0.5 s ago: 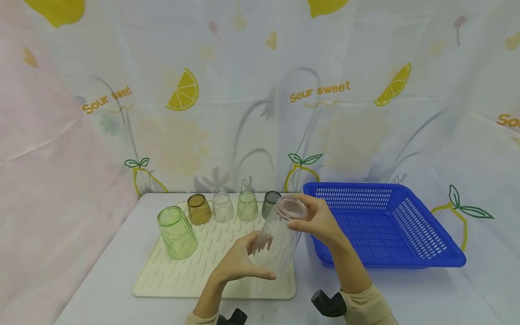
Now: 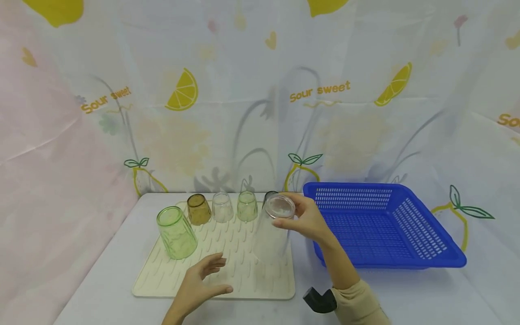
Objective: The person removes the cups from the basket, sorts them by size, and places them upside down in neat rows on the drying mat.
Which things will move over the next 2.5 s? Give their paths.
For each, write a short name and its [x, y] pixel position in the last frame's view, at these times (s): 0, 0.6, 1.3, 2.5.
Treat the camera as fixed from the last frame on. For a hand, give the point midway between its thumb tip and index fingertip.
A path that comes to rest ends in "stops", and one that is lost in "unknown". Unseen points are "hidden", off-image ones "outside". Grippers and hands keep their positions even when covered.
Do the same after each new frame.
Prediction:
large clear plastic cup: [273, 229] [251, 229] [229, 229] hidden
left hand: [223, 270] [148, 286] [143, 288] unknown
right hand: [268, 210] [241, 210] [217, 212] unknown

